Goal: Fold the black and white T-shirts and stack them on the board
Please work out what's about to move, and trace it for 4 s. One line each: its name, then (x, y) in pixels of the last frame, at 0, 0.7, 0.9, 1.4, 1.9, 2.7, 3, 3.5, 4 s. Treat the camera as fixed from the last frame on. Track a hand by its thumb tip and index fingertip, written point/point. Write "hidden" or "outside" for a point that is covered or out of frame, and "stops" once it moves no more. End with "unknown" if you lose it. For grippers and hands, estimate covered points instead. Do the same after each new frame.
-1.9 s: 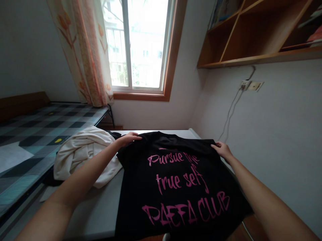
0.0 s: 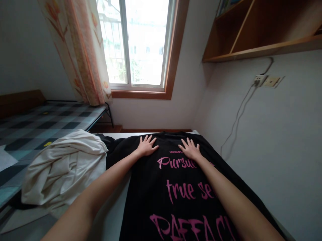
black T-shirt with pink lettering: (187, 191) (185, 175) (186, 177) (185, 182) (188, 185) (189, 187) (188, 186) (185, 188) (183, 189)
left hand: (160, 146)/(156, 138) (158, 136)/(155, 131) (157, 137)/(155, 132) (152, 143)/(150, 137) (130, 144)/(132, 142) (124, 142)/(124, 138) (149, 158)/(146, 148) (143, 154)/(142, 144) (140, 156)/(139, 145)

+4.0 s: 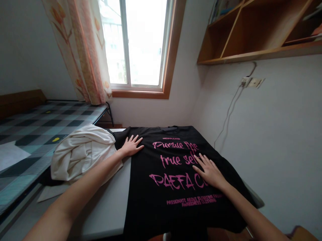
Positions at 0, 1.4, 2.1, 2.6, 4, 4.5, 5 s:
black T-shirt with pink lettering: (181, 172) (185, 174) (188, 173) (186, 169) (181, 166) stops
plain black garment: (47, 177) (47, 177) (47, 177) (47, 177) (47, 177) (123, 140) (112, 129)
right hand: (193, 167)/(194, 156) (185, 143)/(187, 138) (201, 136)/(203, 141) unknown

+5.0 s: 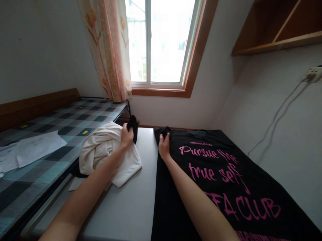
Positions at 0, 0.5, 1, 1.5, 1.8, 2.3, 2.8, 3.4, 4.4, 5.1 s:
white T-shirt: (106, 151) (106, 151) (106, 151) (106, 151) (106, 151) (115, 157) (137, 157) (151, 160) (154, 159) (160, 157)
plain black garment: (132, 129) (126, 126) (126, 125) (134, 134) (137, 135) (101, 146) stops
left hand: (131, 128)/(132, 127) (124, 120)/(124, 123) (125, 122)/(126, 123) (151, 144)/(152, 139) (150, 144)/(152, 140) (124, 132)/(122, 131) (152, 145)/(157, 133) (142, 157)/(151, 143) (152, 150)/(154, 144) (145, 144)/(144, 143)

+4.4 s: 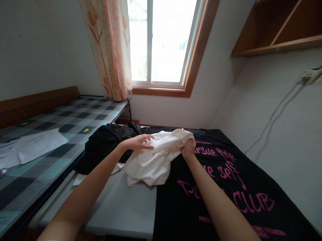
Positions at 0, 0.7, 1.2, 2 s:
white T-shirt: (156, 155) (162, 154) (164, 153) (167, 156)
left hand: (154, 147)/(156, 141) (147, 142)/(145, 140) (146, 143)/(142, 145) (163, 148)/(166, 146)
right hand: (188, 136)/(185, 136) (164, 145)/(162, 146) (188, 131)/(185, 138) (174, 143)/(171, 134)

